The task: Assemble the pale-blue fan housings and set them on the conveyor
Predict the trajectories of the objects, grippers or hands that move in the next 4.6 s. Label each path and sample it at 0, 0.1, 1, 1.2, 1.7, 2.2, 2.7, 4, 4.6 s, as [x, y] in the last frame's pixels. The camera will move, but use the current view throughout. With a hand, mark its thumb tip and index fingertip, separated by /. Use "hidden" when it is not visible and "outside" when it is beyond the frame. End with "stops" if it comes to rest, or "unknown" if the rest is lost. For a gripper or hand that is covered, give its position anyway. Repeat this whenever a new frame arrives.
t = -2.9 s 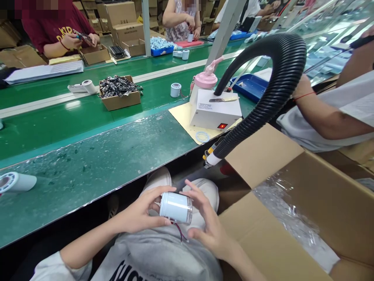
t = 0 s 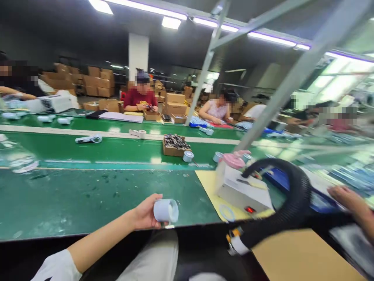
pale-blue fan housing: [166, 211] [180, 242] [192, 278] [192, 273] [192, 278] outside [191, 280] outside outside
left hand: [164, 195]/[171, 209] [183, 216]/[186, 236] outside/[200, 270] outside/[197, 262] outside/[198, 264] outside/[200, 272] outside/[197, 262] outside/[208, 268] outside

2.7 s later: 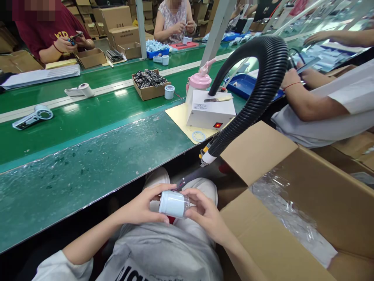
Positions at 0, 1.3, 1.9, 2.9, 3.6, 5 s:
pale-blue fan housing: [172, 204] [188, 201] [183, 215] [178, 221] [178, 219] hidden
clear plastic cover: [189, 207] [197, 205] [198, 219] [194, 225] [192, 224] hidden
left hand: [170, 225]/[177, 187] [178, 220]/[185, 186] [175, 239]/[188, 200] [171, 246]/[185, 205] [177, 237]/[181, 199] unknown
right hand: [185, 209]/[180, 195] [191, 218]/[190, 200] [198, 221]/[189, 205] [189, 196]/[172, 221] [186, 236]/[188, 217] [269, 179]/[267, 179]

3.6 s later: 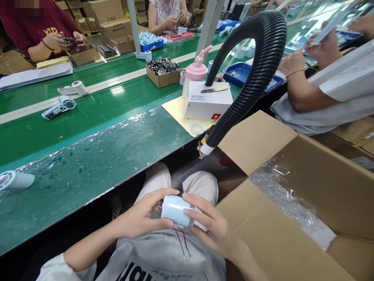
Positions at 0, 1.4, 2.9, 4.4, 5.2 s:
pale-blue fan housing: [176, 211] hidden [152, 84] stops
pale-blue fan housing: [16, 181] hidden [104, 172] [175, 200] [176, 203]
right hand: [186, 227]/[186, 208] [268, 168]/[266, 168] [191, 196]/[181, 182] [185, 217]/[182, 188] [191, 209]/[184, 195]

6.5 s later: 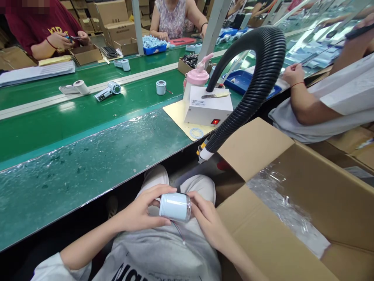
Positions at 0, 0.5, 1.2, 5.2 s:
pale-blue fan housing: [174, 206] [176, 208] [176, 211] [114, 31]
clear plastic cover: [189, 209] [191, 211] [192, 217] hidden
left hand: [171, 225]/[177, 191] [170, 237]/[178, 192] [171, 238]/[180, 188] [162, 136]/[164, 127]
right hand: [186, 198]/[180, 205] [187, 225]/[179, 194] [186, 230]/[184, 207] unknown

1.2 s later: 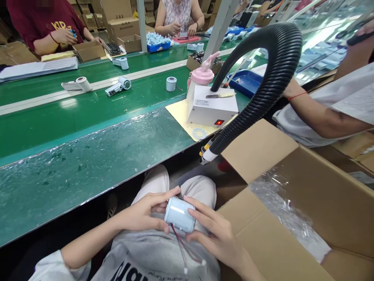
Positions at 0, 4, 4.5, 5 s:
pale-blue fan housing: [180, 215] [127, 36] stops
left hand: [173, 240]/[182, 189] [164, 135]/[166, 126] stops

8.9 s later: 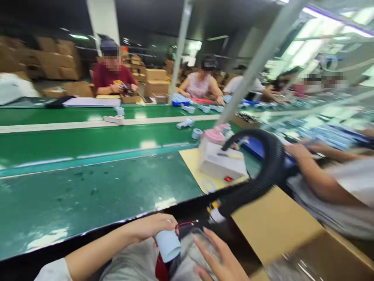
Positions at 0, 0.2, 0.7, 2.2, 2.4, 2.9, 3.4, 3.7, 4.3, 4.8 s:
pale-blue fan housing: [168, 244] [174, 250] [175, 247] [185, 261] [185, 262] [185, 265] [184, 267] [183, 268] [183, 260] [185, 266]
clear plastic cover: hidden [195, 247] [193, 247] [202, 273] [203, 273] [204, 275] outside outside [199, 273] [199, 277]
left hand: [176, 228]/[175, 234] [181, 250]/[184, 246] [181, 246]/[184, 244] outside/[196, 244] outside/[197, 245] outside/[194, 247] outside/[194, 250] outside/[194, 253] [179, 280]/[187, 242] outside/[189, 242]
right hand: [197, 255]/[190, 235] [193, 253]/[186, 243] [191, 257]/[185, 248] outside/[194, 255] outside/[193, 254] [200, 262]/[193, 256] [201, 250]/[191, 263] [198, 247]/[182, 264] outside/[194, 255] outside/[188, 256]

